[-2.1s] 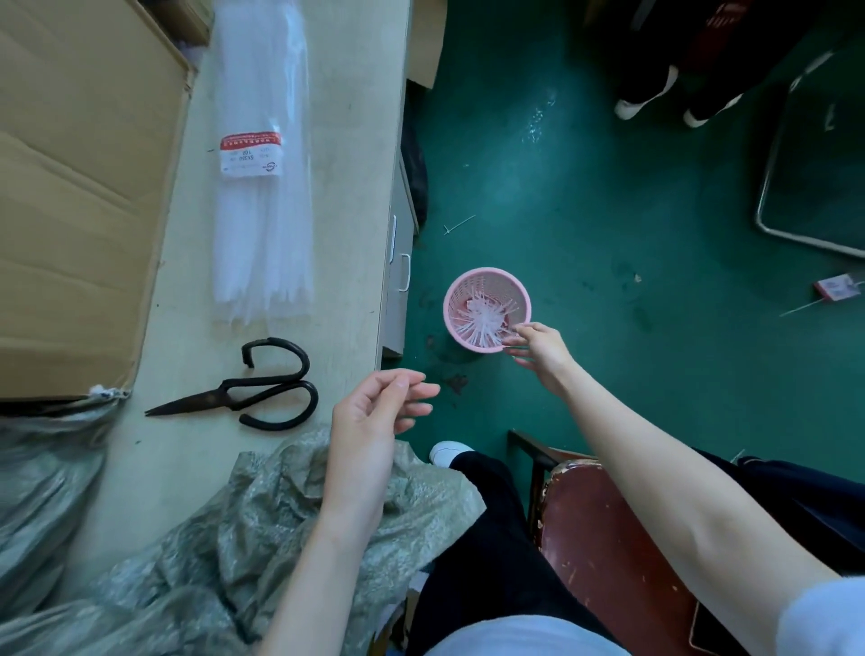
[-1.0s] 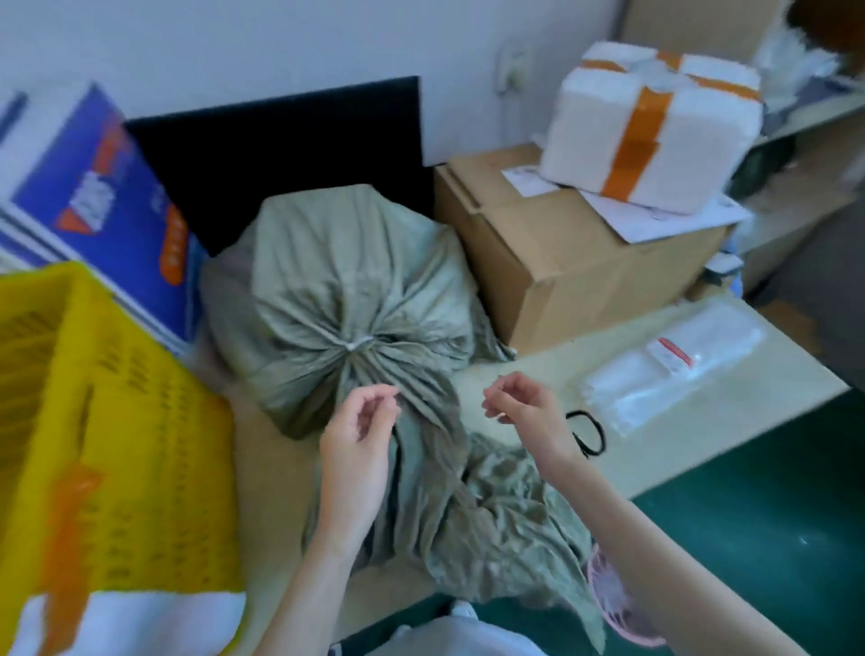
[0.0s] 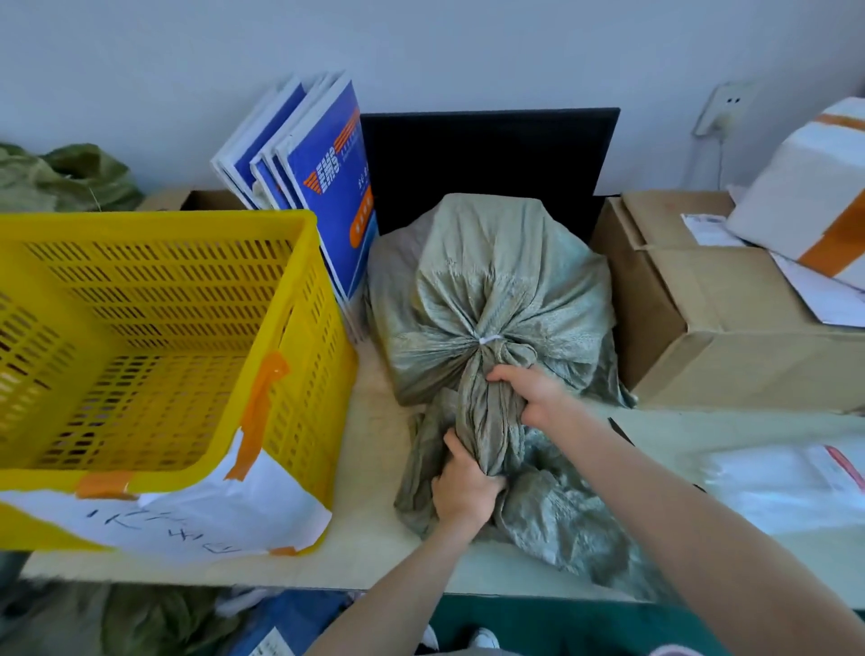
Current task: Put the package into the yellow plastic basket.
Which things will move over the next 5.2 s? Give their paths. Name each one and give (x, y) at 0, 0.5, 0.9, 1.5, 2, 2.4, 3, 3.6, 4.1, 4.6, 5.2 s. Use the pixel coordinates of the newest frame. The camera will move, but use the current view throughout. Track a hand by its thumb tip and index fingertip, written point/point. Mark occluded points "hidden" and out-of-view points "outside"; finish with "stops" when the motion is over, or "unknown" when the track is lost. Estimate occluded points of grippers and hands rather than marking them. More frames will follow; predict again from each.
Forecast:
green woven sack package: (492, 345) (491, 336) (494, 306) (495, 289) (489, 298) (500, 278) (493, 311) (489, 312) (481, 319) stops
left hand: (508, 473)/(447, 430) (439, 426)/(404, 389) (457, 405)/(417, 368) (442, 368)/(357, 333) (363, 252)/(353, 188) (455, 176)/(489, 150) (413, 369)/(386, 318) (412, 362)/(405, 311) (389, 366)/(404, 336) (405, 315)/(349, 324) (389, 339)/(370, 334)
right hand: (482, 381)/(496, 376) (494, 360)/(483, 358) (497, 318)/(478, 315) (508, 282)/(489, 281) (518, 307)/(488, 299) (509, 317)/(492, 305) (496, 354)/(469, 346) (486, 360)/(465, 358) (563, 300)/(582, 308) (557, 321)/(621, 311) (624, 324)/(616, 323)

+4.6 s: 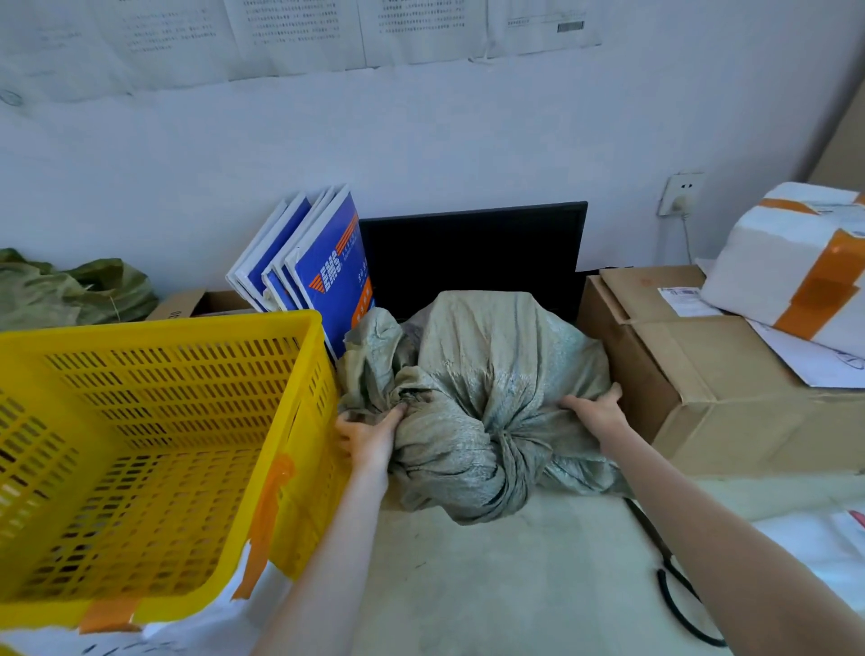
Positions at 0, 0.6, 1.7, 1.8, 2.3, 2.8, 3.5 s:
green woven sack package: (484, 399) (484, 397) (495, 226) (487, 188) (316, 114) outside outside
left hand: (407, 402)/(353, 414) (392, 426)/(374, 422) (344, 292)/(318, 267) (328, 265)/(305, 235) (111, 209)/(89, 172) outside outside
right hand: (555, 398)/(615, 384) (620, 397)/(613, 396) (708, 262)/(683, 244) (715, 237)/(690, 213) (608, 189)/(578, 163) (258, 319)/(249, 277) (82, 417)/(85, 396)

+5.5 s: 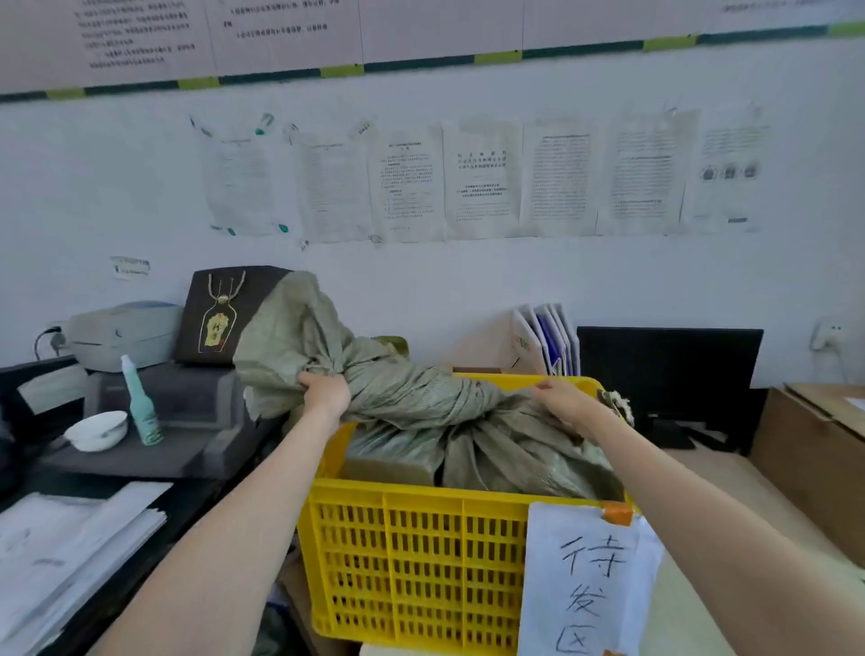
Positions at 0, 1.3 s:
green woven sack package: (462, 433) (486, 440)
left hand: (333, 376)/(297, 375) (502, 465)/(499, 478)
right hand: (534, 391)/(530, 392) (531, 405)/(526, 370)

